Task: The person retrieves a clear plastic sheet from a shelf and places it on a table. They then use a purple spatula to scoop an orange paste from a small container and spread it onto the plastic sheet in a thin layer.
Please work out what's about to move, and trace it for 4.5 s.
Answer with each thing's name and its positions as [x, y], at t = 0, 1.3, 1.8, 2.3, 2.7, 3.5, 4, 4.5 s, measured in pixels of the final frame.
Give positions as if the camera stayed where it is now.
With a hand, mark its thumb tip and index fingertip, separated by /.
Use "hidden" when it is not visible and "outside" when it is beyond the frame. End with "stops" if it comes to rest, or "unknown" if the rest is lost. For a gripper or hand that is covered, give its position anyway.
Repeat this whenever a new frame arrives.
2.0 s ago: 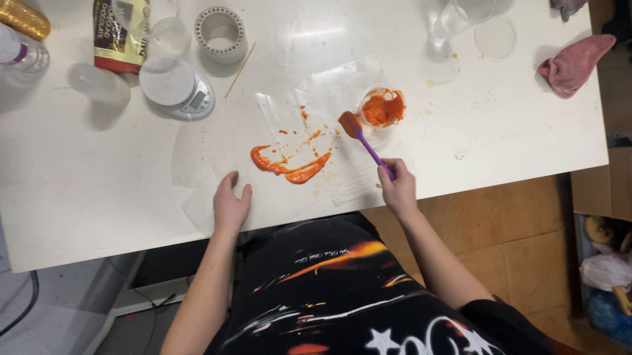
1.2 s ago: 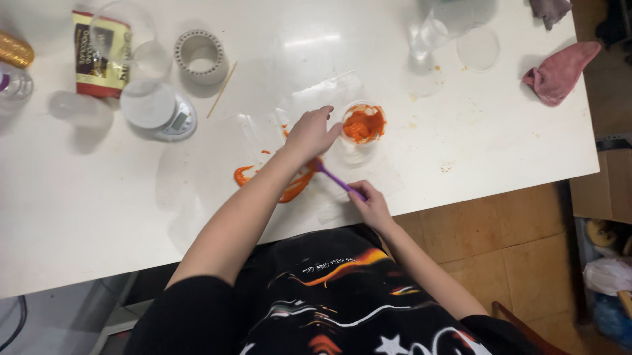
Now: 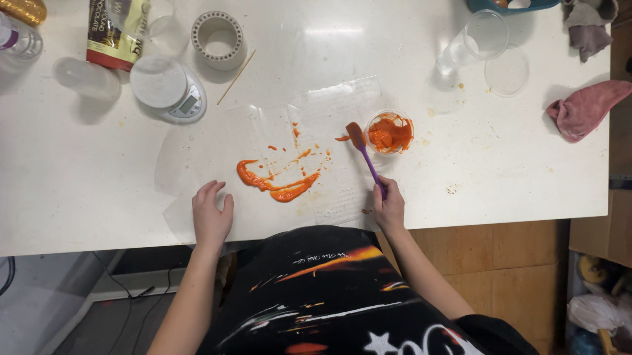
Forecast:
purple spatula: [367, 161] [337, 199] [293, 215] [310, 198] [324, 226] [292, 206] [295, 208] [283, 213]
left hand: [230, 196]/[224, 184] [238, 210]/[231, 184] [238, 211]/[232, 185] [216, 211]/[205, 192] [203, 230]/[181, 216] [237, 251]/[237, 248] [207, 153]/[196, 132] [240, 137]/[232, 129]
right hand: [375, 185]/[379, 178] [341, 223]/[346, 216] [299, 237]/[303, 230] [322, 227]/[323, 221] [342, 246]/[341, 245] [307, 228]/[307, 227] [310, 231]/[311, 230] [296, 237]/[297, 236]

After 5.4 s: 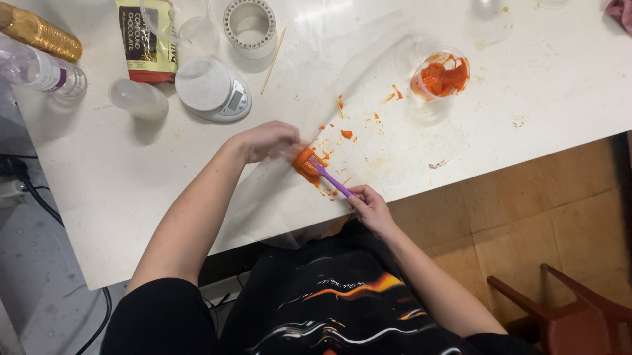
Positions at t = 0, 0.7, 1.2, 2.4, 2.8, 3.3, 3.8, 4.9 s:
purple spatula: [330, 178] [391, 155] [457, 103] [379, 181] [367, 209] [342, 195] [327, 179] [486, 96]
clear plastic sheet: [298, 161] [290, 161] [293, 166] [302, 165] [307, 171] [308, 169] [309, 168] [302, 165]
left hand: [296, 139]/[294, 145] [269, 126]/[269, 125] [269, 128]/[258, 118] [283, 132]/[269, 119] [279, 132]/[276, 134] [291, 125]/[292, 140] [298, 121]/[295, 136] [257, 125]/[251, 126]
right hand: [349, 194]/[345, 191] [418, 178]/[412, 173] [479, 128]/[480, 120] [406, 195]/[401, 193] [389, 222]/[386, 220] [361, 208]/[360, 207] [344, 192]/[342, 190] [499, 133]/[496, 126]

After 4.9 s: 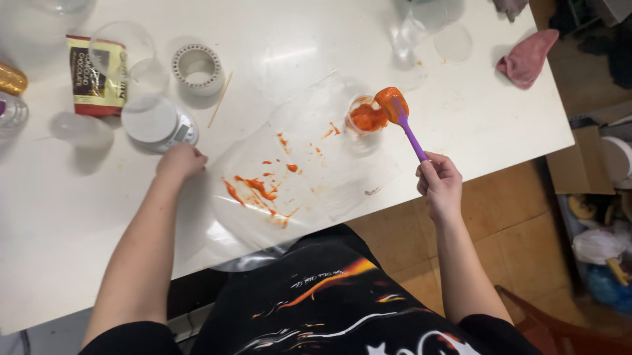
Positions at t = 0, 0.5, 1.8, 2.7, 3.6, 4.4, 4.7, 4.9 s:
purple spatula: [409, 133] [394, 132] [328, 163] [296, 159] [273, 168] [295, 160] [374, 140] [396, 138]
clear plastic sheet: [257, 194] [228, 187] [245, 183] [240, 186] [247, 184] [242, 188] [234, 186] [226, 194]
left hand: [209, 156]/[204, 158] [197, 139]/[188, 130] [170, 210]/[143, 208] [157, 184]/[202, 165] [208, 161]/[246, 162] [196, 168]/[224, 168] [182, 170]/[218, 173] [175, 172]/[214, 177]
right hand: [422, 164]/[420, 158] [416, 152]/[415, 145] [355, 170]/[352, 168] [318, 153]/[317, 152] [295, 163]/[292, 164] [323, 157]/[317, 158] [400, 158]/[396, 153] [417, 160]/[417, 152]

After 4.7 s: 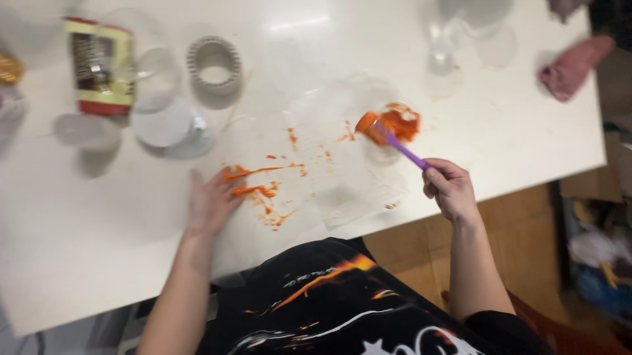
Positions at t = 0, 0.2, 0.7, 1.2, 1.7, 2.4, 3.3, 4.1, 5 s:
purple spatula: [400, 147] [425, 147] [419, 164] [428, 185] [343, 163] [304, 157] [290, 157] [269, 164] [372, 150]
left hand: [195, 169]/[230, 169] [187, 171]/[226, 173] [191, 167]/[230, 169] [195, 163]/[235, 166] [203, 160]/[242, 161] [205, 151]/[243, 151] [195, 151]/[233, 154] [203, 150]/[222, 149] [177, 166]/[224, 169]
right hand: [426, 170]/[422, 163] [445, 174]/[446, 165] [433, 188]/[432, 178] [442, 212]/[443, 201] [367, 167]/[367, 163] [328, 152]/[328, 149] [314, 151]/[312, 151] [293, 158]/[291, 158] [401, 168]/[395, 162]

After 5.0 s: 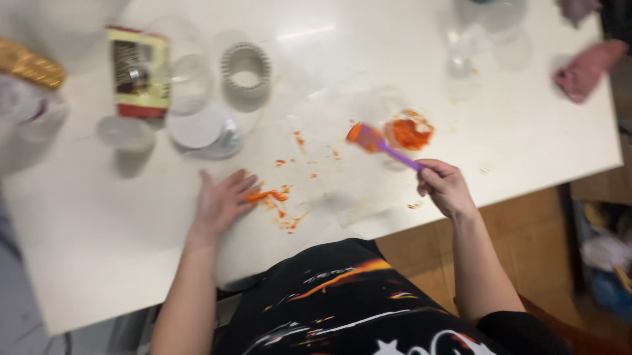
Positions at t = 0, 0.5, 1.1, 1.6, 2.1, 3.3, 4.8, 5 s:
purple spatula: [391, 152] [427, 166] [441, 189] [381, 158] [330, 185] [291, 187] [422, 184] [431, 195]
clear plastic sheet: [259, 192] [255, 189] [259, 190] [265, 193] [268, 198] [265, 197] [242, 186] [242, 187]
left hand: [203, 168]/[246, 171] [203, 175]/[246, 180] [209, 177]/[251, 181] [211, 183]/[253, 184] [218, 183]/[260, 186] [226, 176]/[265, 180] [200, 176]/[246, 176] [200, 176]/[245, 176]
right hand: [420, 169]/[414, 163] [444, 192]/[440, 179] [459, 222]/[459, 209] [410, 159]/[410, 154] [353, 181]/[354, 178] [318, 183]/[314, 183] [439, 212]/[437, 202] [447, 222]/[445, 212]

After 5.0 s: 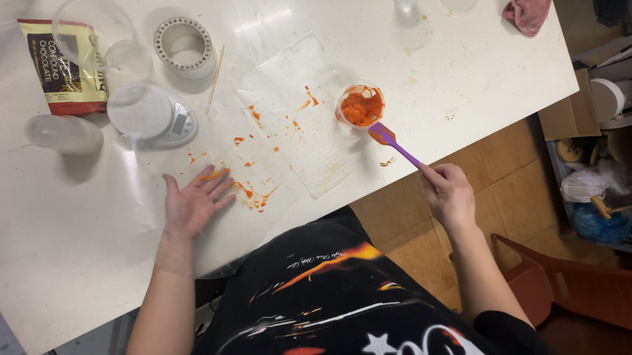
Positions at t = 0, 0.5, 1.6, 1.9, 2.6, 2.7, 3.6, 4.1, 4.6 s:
purple spatula: [404, 153] [338, 180] [291, 196] [320, 186] [308, 193] [307, 194] [305, 174] [287, 176] [276, 173]
clear plastic sheet: [211, 177] [226, 180] [229, 180] [229, 179] [224, 177] [225, 176] [228, 174] [223, 171] [229, 168]
left hand: [162, 172]/[214, 167] [181, 185]/[228, 179] [201, 195]/[249, 191] [203, 196]/[249, 192] [203, 193]/[251, 190] [205, 192]/[252, 190] [203, 182]/[248, 178] [202, 178]/[245, 174] [205, 178]/[244, 173]
right hand: [424, 176]/[420, 167] [368, 179]/[365, 175] [319, 185]/[313, 188] [344, 181]/[341, 181] [334, 185]/[330, 189] [333, 186]/[329, 191] [330, 167]/[326, 169] [314, 168]/[310, 171] [303, 168]/[298, 173]

